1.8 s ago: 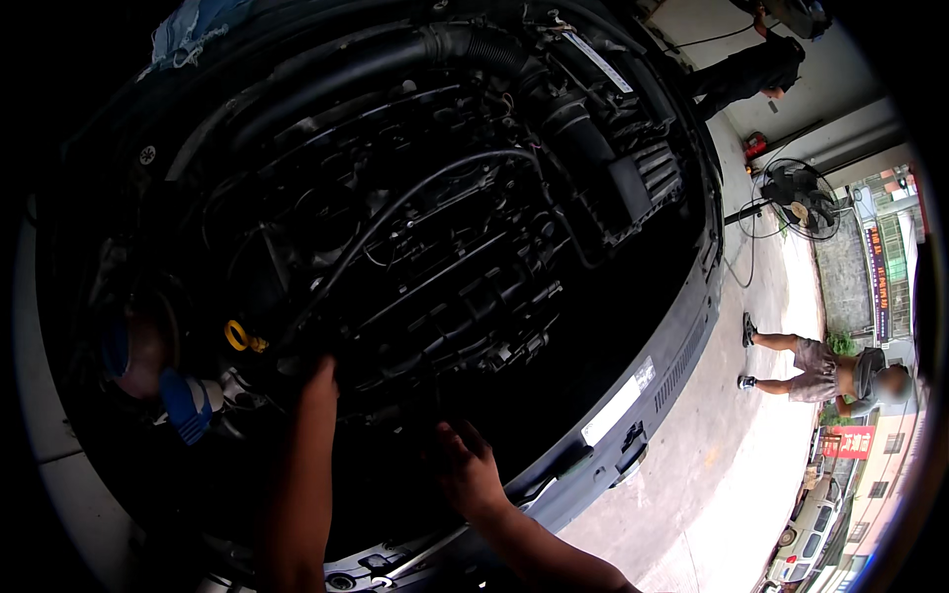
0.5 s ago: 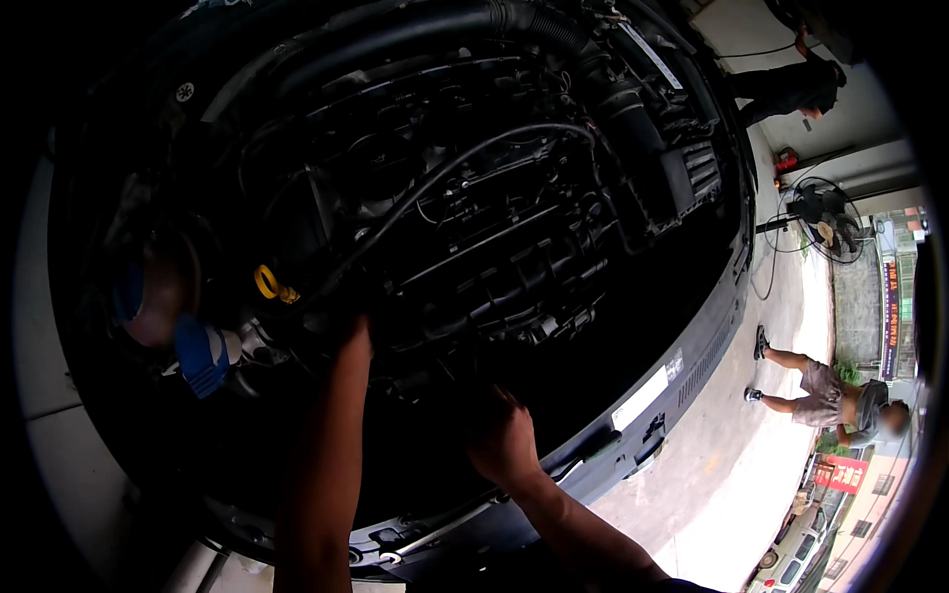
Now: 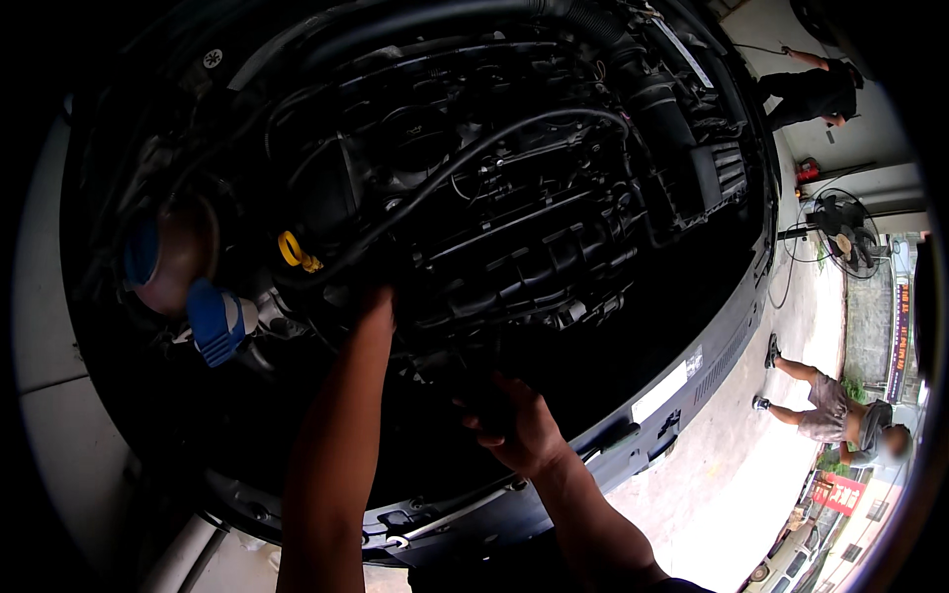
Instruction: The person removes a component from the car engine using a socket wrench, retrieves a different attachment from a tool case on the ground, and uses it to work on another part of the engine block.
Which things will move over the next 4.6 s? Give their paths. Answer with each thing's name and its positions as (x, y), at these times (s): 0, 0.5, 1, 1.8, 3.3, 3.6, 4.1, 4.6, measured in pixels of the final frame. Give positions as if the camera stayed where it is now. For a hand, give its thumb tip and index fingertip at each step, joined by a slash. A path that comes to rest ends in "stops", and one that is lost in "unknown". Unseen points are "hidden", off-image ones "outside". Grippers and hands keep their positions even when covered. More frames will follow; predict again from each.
black-handled socket driver with long shaft: (477, 388) (510, 368) (514, 364) (531, 366) (445, 556) (453, 531) (448, 515) (466, 524)
small metal socket bit: hidden hidden hidden hidden hidden (385, 504) (419, 504) hidden
left hand: (398, 251)/(392, 246) (408, 261)/(408, 266) (400, 276)/(402, 281) (402, 274)/(403, 271) (392, 517)/(394, 518) (394, 501)/(393, 503) (409, 504)/(415, 495) (426, 506)/(429, 500)
right hand: (491, 381)/(481, 382) (510, 389)/(505, 385) (527, 389)/(518, 368) (548, 383)/(542, 377) (459, 571)/(444, 566) (465, 548)/(454, 542) (466, 527)/(463, 518) (440, 520)/(449, 523)

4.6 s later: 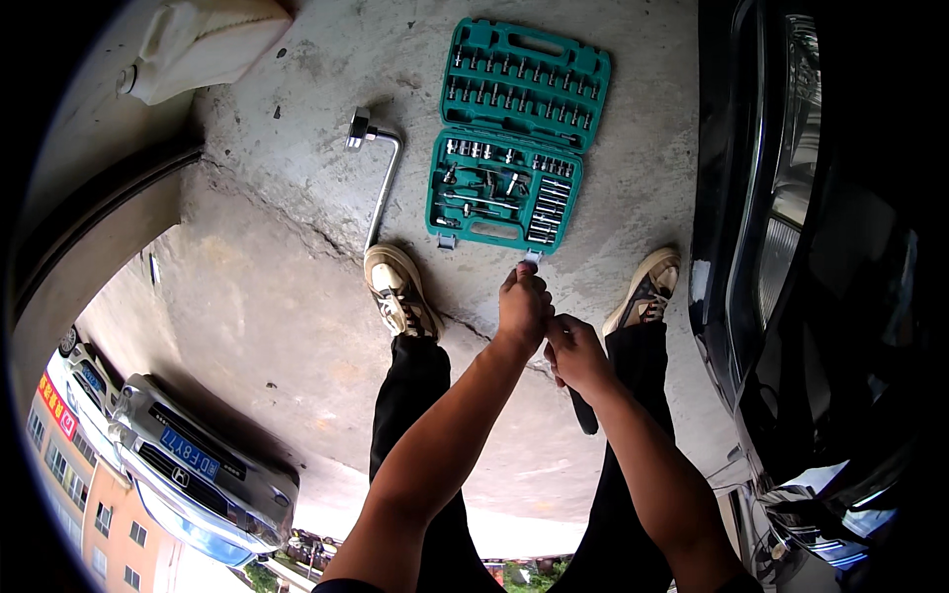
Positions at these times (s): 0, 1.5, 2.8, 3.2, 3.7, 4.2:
black-handled socket driver with long shaft: (569, 380) (537, 554) hidden hidden hidden hidden
left hand: (530, 266)/(546, 267) (498, 509)/(521, 490) unknown
right hand: (549, 323)/(549, 343) (547, 571)/(524, 557) unknown

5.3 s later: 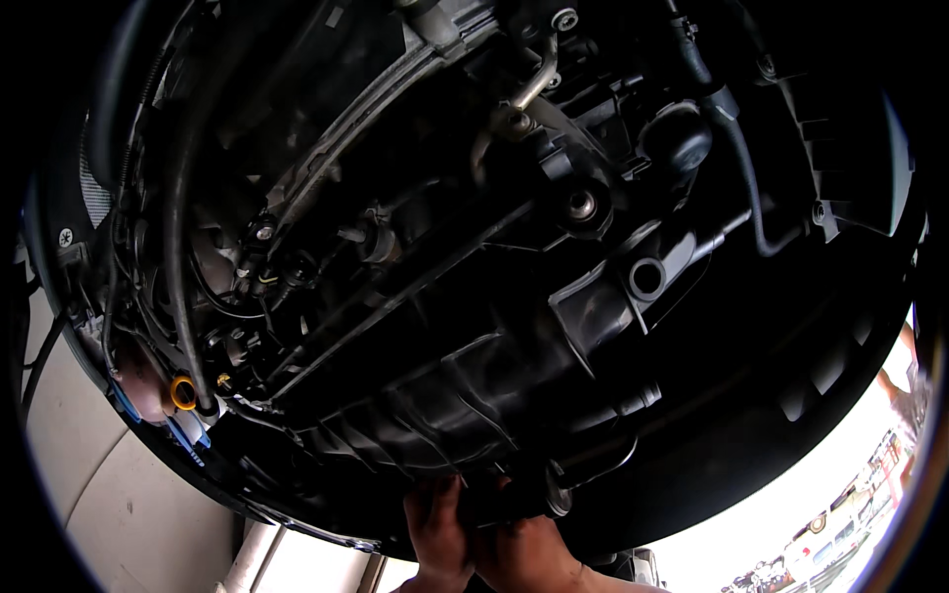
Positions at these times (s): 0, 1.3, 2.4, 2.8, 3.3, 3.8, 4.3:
black-handled socket driver with long shaft: hidden hidden hidden (521, 473) (487, 436) hidden hidden
left hand: (451, 478)/(462, 474) (453, 470)/(471, 442) (439, 450)/(470, 425) (490, 461)/(485, 408) (481, 485)/(486, 435) (491, 496)/(480, 428) (494, 508)/(481, 444)
right hand: (473, 534)/(467, 499) (458, 492)/(456, 459) (464, 465)/(463, 443) (497, 445)/(482, 452) (511, 456)/(500, 421) (523, 456)/(505, 429) (503, 473)/(514, 424)

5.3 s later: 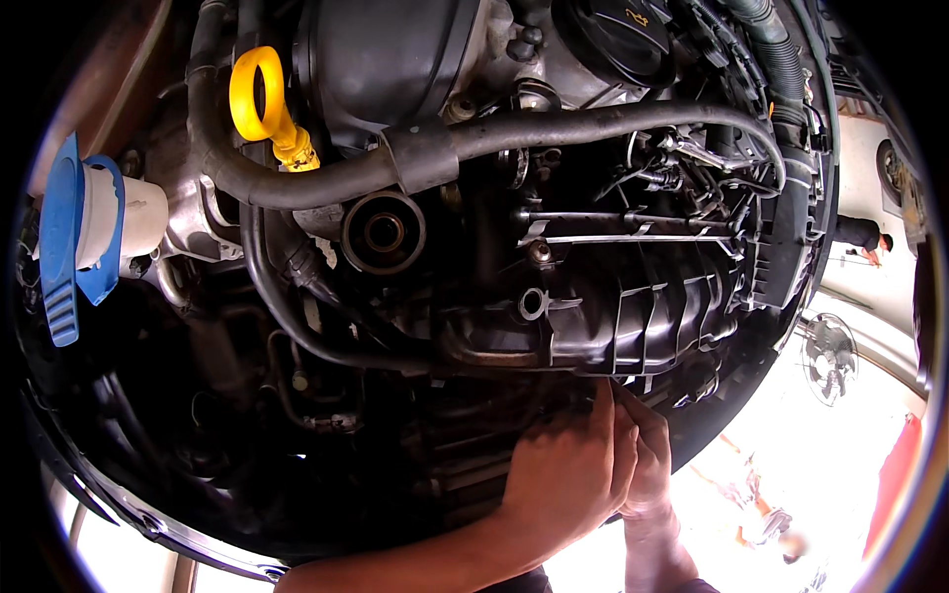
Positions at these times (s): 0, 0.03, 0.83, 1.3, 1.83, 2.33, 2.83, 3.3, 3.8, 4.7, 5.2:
black-handled socket driver with long shaft: hidden hidden hidden (587, 428) (583, 444) (580, 456) (571, 447) (563, 439) (591, 441) (591, 455) hidden
green-handled ratchet wrench: hidden hidden hidden hidden hidden hidden hidden hidden (591, 545) (640, 491) (649, 491)
left hand: (628, 438)/(598, 383) (627, 438)/(597, 383) (622, 444)/(590, 389) (600, 448)/(566, 393) (559, 484)/(500, 420) (569, 474)/(541, 419) (582, 453)/(537, 435) (578, 446)/(567, 432) (599, 425)/(593, 423) (616, 428)/(613, 435) (614, 430)/(608, 437)
right hand: (617, 409)/(599, 376) (617, 410)/(598, 377) (600, 413)/(588, 381) (603, 416)/(586, 412) (545, 450)/(524, 434) (559, 448)/(554, 429) (571, 428)/(560, 431) (574, 395)/(559, 369) (569, 537)/(568, 531) (604, 488)/(633, 464) (602, 487)/(628, 467)

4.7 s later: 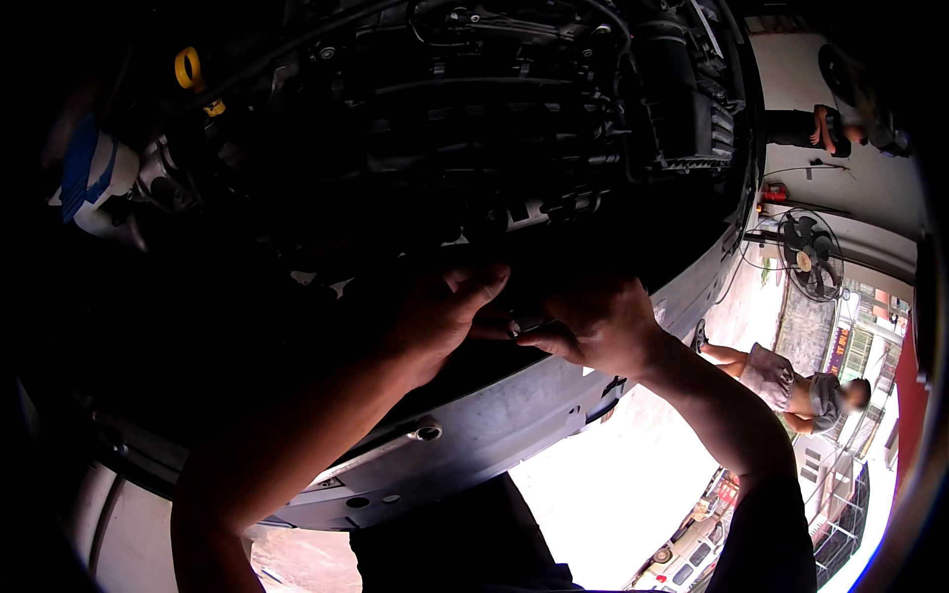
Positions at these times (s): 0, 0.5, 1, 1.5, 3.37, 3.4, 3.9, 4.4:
green-handled ratchet wrench: (546, 319) (550, 315) (565, 311) (579, 307) (498, 281) (576, 252) (623, 262) (619, 270)
left hand: (502, 262)/(515, 284) (501, 264)/(511, 286) (508, 266)/(514, 281) (496, 252)/(515, 260) (462, 237)/(499, 239) (474, 234)/(511, 237) (485, 231)/(523, 225) (480, 231)/(509, 219)
right hand: (525, 345)/(557, 318) (522, 345)/(548, 320) (540, 316)/(568, 322) (583, 288)/(594, 288) (500, 261)/(503, 233) (526, 245)/(530, 221) (579, 237)/(574, 223) (584, 238)/(647, 231)

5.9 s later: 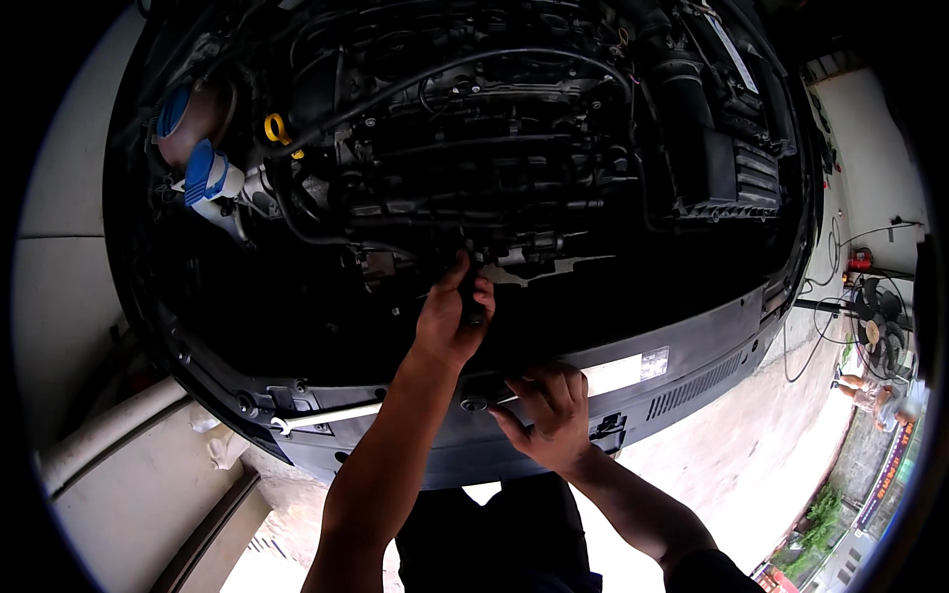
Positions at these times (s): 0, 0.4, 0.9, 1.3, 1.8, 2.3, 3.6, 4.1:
black-handled socket driver with long shaft: (472, 294) (472, 289) (448, 309) (455, 324) (453, 309) (447, 311) stops
left hand: (453, 255)/(471, 254) (447, 254)/(476, 250) (452, 283)/(453, 278) (446, 298)/(451, 304) (444, 287)/(453, 299) (432, 282)/(451, 300) (429, 275)/(451, 293) (429, 272)/(456, 287)
right hand: (502, 401)/(513, 379) (485, 308)/(485, 321) (444, 316)/(439, 332) (431, 337)/(435, 361) (442, 318)/(442, 319) (435, 323)/(429, 340) stops

